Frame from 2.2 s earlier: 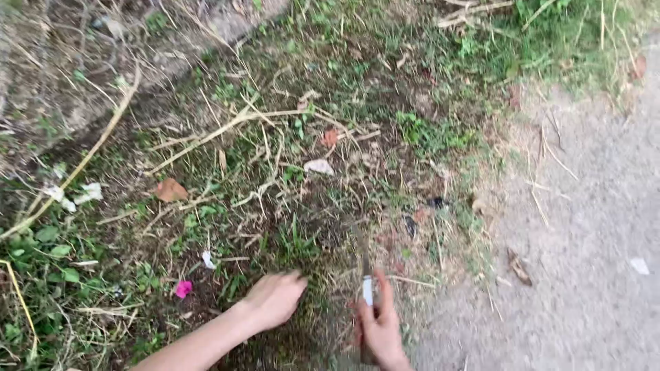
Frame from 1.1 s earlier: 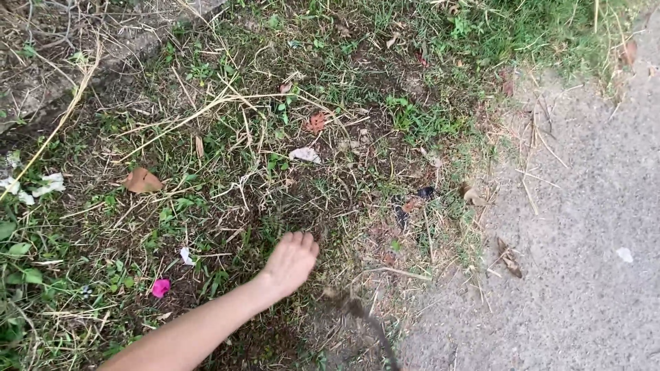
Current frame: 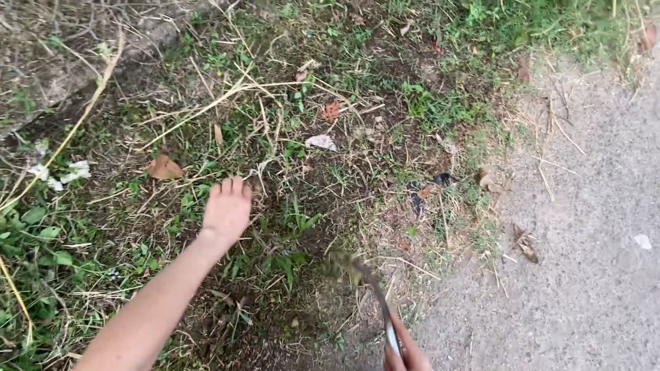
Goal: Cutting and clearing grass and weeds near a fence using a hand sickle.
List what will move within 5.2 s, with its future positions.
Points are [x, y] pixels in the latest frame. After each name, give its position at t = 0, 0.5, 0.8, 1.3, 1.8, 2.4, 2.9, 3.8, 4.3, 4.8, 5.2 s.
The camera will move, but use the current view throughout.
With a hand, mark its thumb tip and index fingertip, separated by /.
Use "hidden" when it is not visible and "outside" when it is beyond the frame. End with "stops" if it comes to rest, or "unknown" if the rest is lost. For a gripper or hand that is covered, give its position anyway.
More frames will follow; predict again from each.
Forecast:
hand sickle with curved blade: [388, 319] [370, 286] [374, 282] [351, 312] [375, 295] [334, 297] [382, 310] [365, 286] [356, 274] [379, 320] [349, 266]
left hand: [234, 204]/[241, 194] [310, 251]/[329, 230] [293, 247]/[319, 228] [281, 251]/[283, 239] [300, 285]/[309, 269] [275, 263]/[274, 252] [206, 214]/[219, 203] [251, 229]/[261, 219] [310, 234]/[336, 214] [251, 215]/[264, 207] [283, 230]/[319, 209]
right hand: [389, 350]/[394, 318] [362, 304]/[370, 272] [367, 301]/[382, 274] [349, 334]/[350, 302] [370, 321]/[380, 289] [337, 323]/[335, 291] [381, 323]/[385, 295] unknown

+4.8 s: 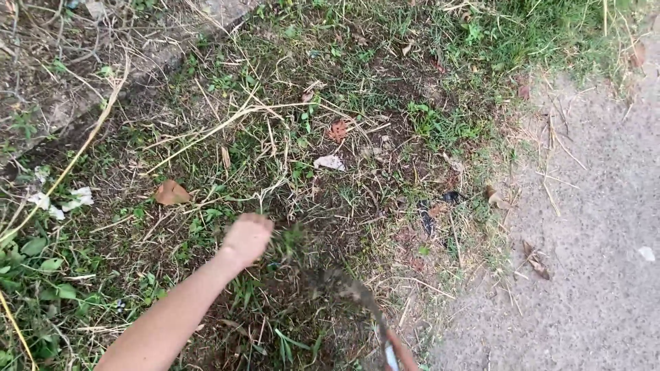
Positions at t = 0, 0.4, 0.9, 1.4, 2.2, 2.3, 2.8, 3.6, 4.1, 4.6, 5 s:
hand sickle with curved blade: [385, 338] [352, 285] [350, 328] [345, 250] [378, 312] [389, 293] [330, 287] [342, 299] [308, 306] [361, 308] [316, 287]
left hand: [251, 235]/[263, 227] [284, 251]/[321, 227] [280, 248]/[280, 237] [276, 225]/[302, 214] [200, 181]/[196, 181] [172, 169]/[165, 156] [278, 256]/[289, 231] [226, 224]/[231, 217] [245, 291]/[244, 273] [176, 238]/[176, 219] [253, 269]/[265, 242]
right hand: [378, 352]/[385, 329] [351, 305]/[357, 273] [360, 341]/[361, 313] [341, 273]/[345, 243] [376, 332]/[379, 307] [385, 320]/[391, 290] [329, 309]/[330, 277] [344, 323]/[347, 289] [313, 334]/[312, 299] [362, 333]/[361, 302] [313, 312]/[315, 278]

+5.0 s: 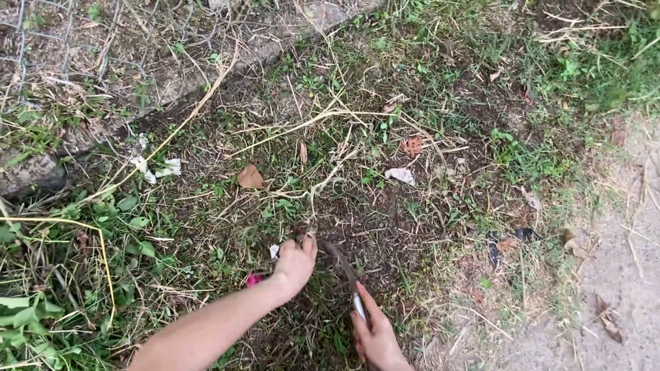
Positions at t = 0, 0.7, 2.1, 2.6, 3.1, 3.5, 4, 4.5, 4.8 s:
hand sickle with curved blade: [356, 294] [344, 338] [375, 287] [358, 318] [356, 252] [356, 241] [368, 297] [355, 306] [362, 286]
left hand: [299, 263]/[313, 240] [262, 282]/[279, 272] [341, 217]/[341, 209] [312, 238]/[323, 241] [317, 201]/[333, 184] [313, 194]/[320, 189] [287, 153]/[296, 146] [317, 242]/[339, 225] [303, 217]/[310, 213]
right hand: [350, 317]/[356, 284] [351, 343]/[349, 335] [362, 301]/[382, 277] [353, 331]/[368, 314] [346, 269]/[364, 248] [348, 256]/[365, 233] [357, 316]/[373, 295] [345, 326]/[365, 302] [350, 306]/[368, 283]

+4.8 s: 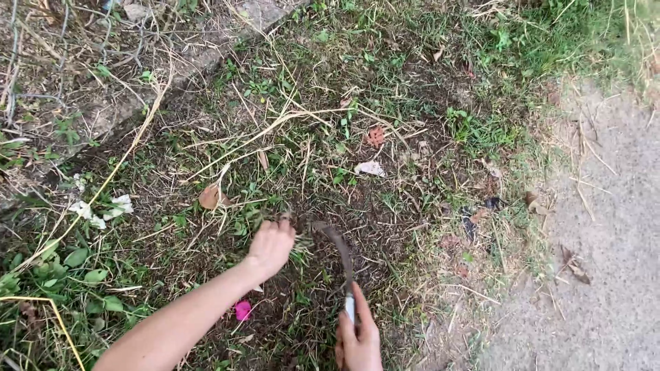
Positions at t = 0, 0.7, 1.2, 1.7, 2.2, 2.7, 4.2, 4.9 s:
hand sickle with curved blade: [350, 293] [354, 295] [325, 295] [338, 316] [322, 272] [310, 265] [339, 273] [305, 227]
left hand: [273, 237]/[279, 230] [210, 208]/[210, 204] [275, 250]/[281, 228] [143, 203]/[128, 205] [276, 231]/[287, 210] [266, 219]/[268, 207] [234, 203]/[247, 191] [249, 200]/[256, 201]
right hand: [342, 317]/[355, 288] [345, 317]/[359, 291] [322, 317]/[331, 287] [332, 345]/[344, 312] [316, 290]/[330, 259] [304, 287]/[315, 258] [333, 288]/[342, 261] [302, 249]/[310, 221]

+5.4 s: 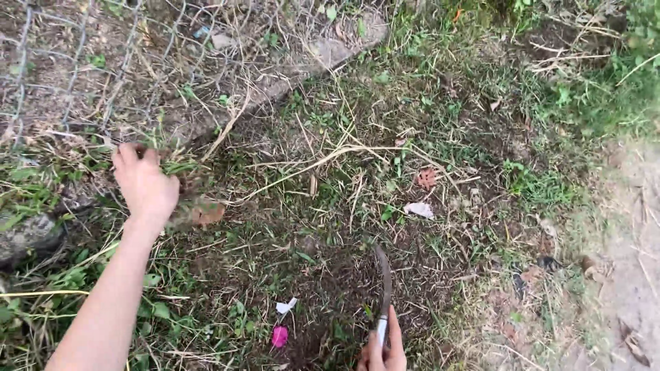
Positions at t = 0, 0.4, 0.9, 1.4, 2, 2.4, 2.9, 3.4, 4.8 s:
hand sickle with curved blade: [384, 315] [362, 311] [337, 295] [353, 305] [340, 326] [350, 308] [335, 302] [329, 330] [359, 306]
left hand: [169, 179]/[165, 165] [303, 245]/[307, 231] [294, 240]/[295, 236] [291, 317]/[307, 299] [282, 270]/[290, 267] [200, 235]/[210, 218] [289, 251]/[289, 232] [263, 269]/[270, 265] [119, 199]/[110, 190]
right hand: [370, 332]/[391, 308] [351, 333]/[369, 308] [330, 317]/[341, 287] [346, 328]/[360, 299] [336, 351]/[344, 321] [337, 330]/[351, 301] [324, 323]/[337, 293] [329, 351]/[336, 318] [352, 329]/[364, 300]

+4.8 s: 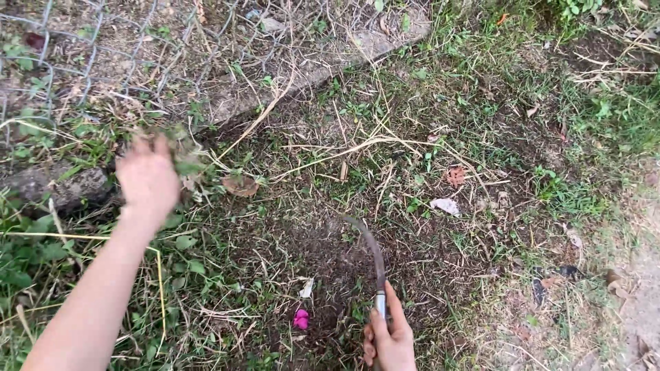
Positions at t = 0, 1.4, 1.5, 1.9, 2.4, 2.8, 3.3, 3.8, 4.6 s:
hand sickle with curved blade: [381, 291] [338, 316] [332, 312] [335, 321] [332, 305] [384, 309] [330, 322] [368, 280] [351, 329]
handful of grass and weeds: hidden [286, 248] [287, 250] [302, 265] [287, 254] [291, 249] [282, 264] [256, 214] hidden
left hand: [173, 164]/[166, 155] [278, 272]/[291, 251] [283, 273]/[285, 255] [271, 264]/[278, 265] [261, 254]/[271, 246] [264, 262]/[265, 262] [266, 281]/[267, 284] [224, 229]/[233, 199] [277, 306]/[281, 310]
right hand: [373, 311]/[386, 286] [330, 341]/[342, 308] [324, 336]/[337, 304] [335, 343]/[342, 305] [334, 327]/[335, 295] [387, 331]/[389, 301] [334, 344]/[332, 312] [366, 303]/[371, 272] [357, 346]/[354, 314]

